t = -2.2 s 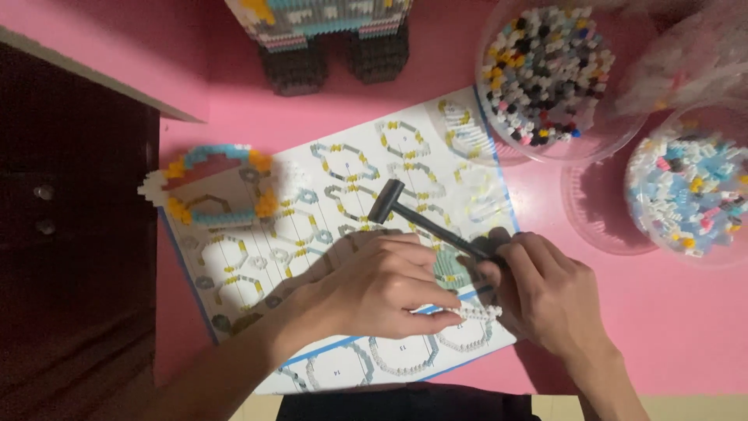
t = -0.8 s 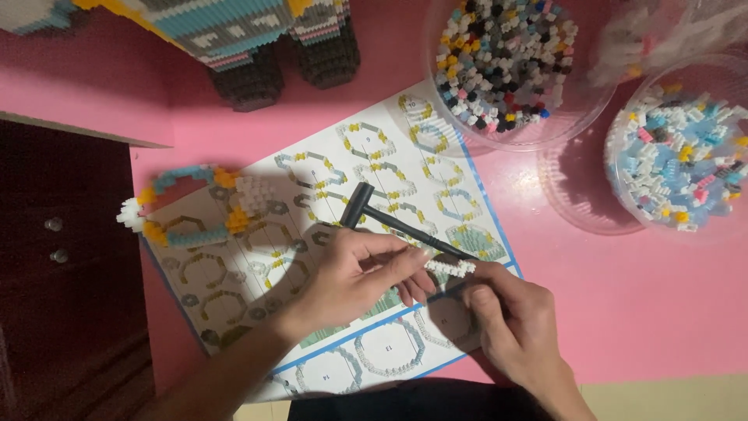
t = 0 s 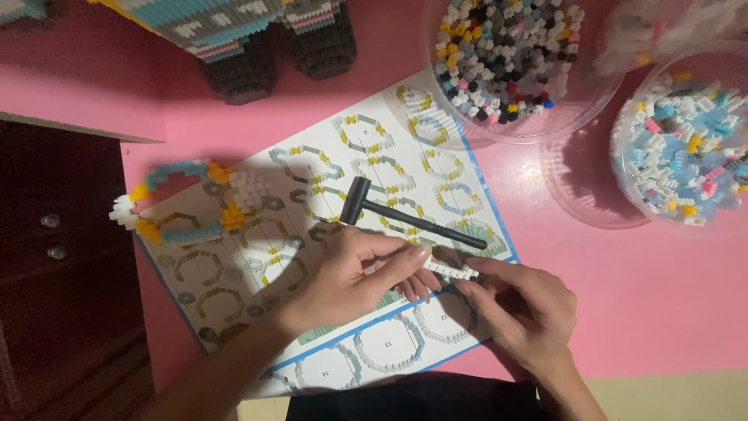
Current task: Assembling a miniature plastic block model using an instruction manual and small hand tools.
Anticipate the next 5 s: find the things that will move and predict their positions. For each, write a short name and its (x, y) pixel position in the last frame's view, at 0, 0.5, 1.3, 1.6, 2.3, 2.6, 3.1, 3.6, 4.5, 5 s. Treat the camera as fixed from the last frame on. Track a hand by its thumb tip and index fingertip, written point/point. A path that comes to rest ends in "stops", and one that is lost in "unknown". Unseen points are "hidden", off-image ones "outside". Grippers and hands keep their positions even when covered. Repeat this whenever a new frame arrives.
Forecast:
white block strip: (446, 269) (437, 278) (421, 264) (419, 265) (415, 263) (412, 261) (414, 262) (409, 249) (415, 246) (409, 243)
small yellow block: hidden hidden hidden hidden hidden hidden hidden (517, 61) (453, 267) (452, 268)
left hand: (427, 255)/(439, 280) (448, 281)/(464, 271) (441, 268)/(453, 292) (438, 273)/(450, 288) (436, 270)/(445, 292) (436, 271)/(447, 285) (436, 272)/(451, 279) (424, 248)/(428, 290) (429, 249)/(443, 264) (424, 244)/(441, 265)
right hand: (461, 287)/(473, 267) (451, 299)/(464, 280) (536, 119)/(552, 125) (468, 70)/(464, 62) (450, 60)/(457, 56) (464, 74)/(469, 74) (473, 69)/(490, 84) (529, 76)/(526, 84) (451, 278)/(461, 271) (457, 280)/(459, 270)

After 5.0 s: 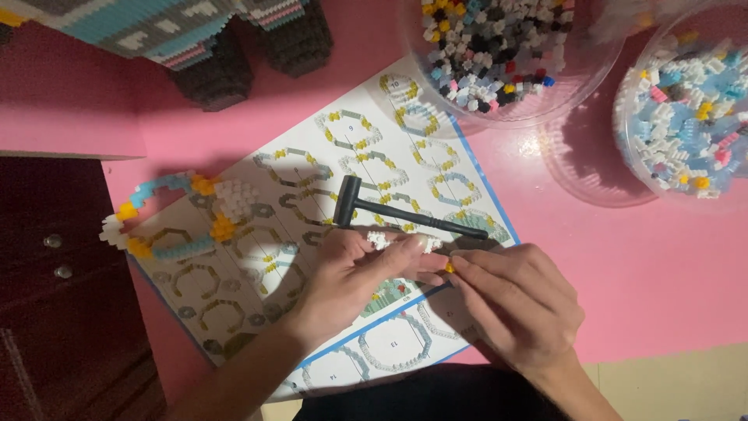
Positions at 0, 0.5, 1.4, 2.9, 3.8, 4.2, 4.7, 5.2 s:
small black hammer: (403, 215) (403, 215) (403, 215) (403, 215) (403, 214) (434, 206) (466, 279) (477, 288)
white block strip: (403, 243) (408, 252) (410, 256) (405, 265) (385, 242) (373, 242) stops
small yellow block: (450, 268) (455, 262) (449, 263) (440, 265) (425, 249) (412, 251) stops
left hand: (419, 245)/(440, 263) (428, 252)/(442, 283) (430, 257)/(441, 283) (426, 263)/(437, 305) (406, 246)/(414, 285) (395, 237)/(404, 295) (396, 232)/(409, 286) (397, 235)/(411, 291)
right hand: (455, 279)/(457, 269) (455, 270)/(463, 263) (453, 271)/(458, 263) (441, 281)/(450, 264) (451, 237)/(465, 203) (486, 248)/(488, 227) (514, 330)/(499, 338) (514, 334)/(500, 325)

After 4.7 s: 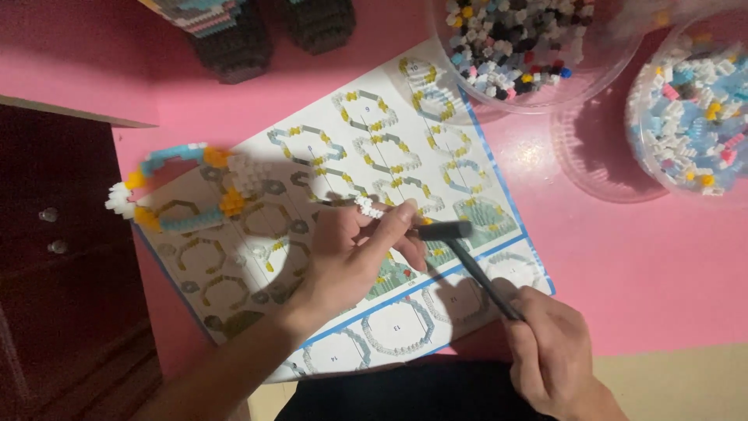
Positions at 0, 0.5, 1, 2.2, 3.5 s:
small black hammer: (471, 265) (482, 275) (474, 277) (472, 272) (480, 281)
left hand: (413, 207)/(420, 265) (413, 210)/(421, 269) (415, 209)/(420, 266) (409, 217)/(416, 274) (405, 214)/(410, 278)
right hand: (520, 314)/(503, 323) (520, 317)/(505, 310) (512, 323)/(503, 312) (506, 316)/(508, 320) (502, 323)/(498, 323)

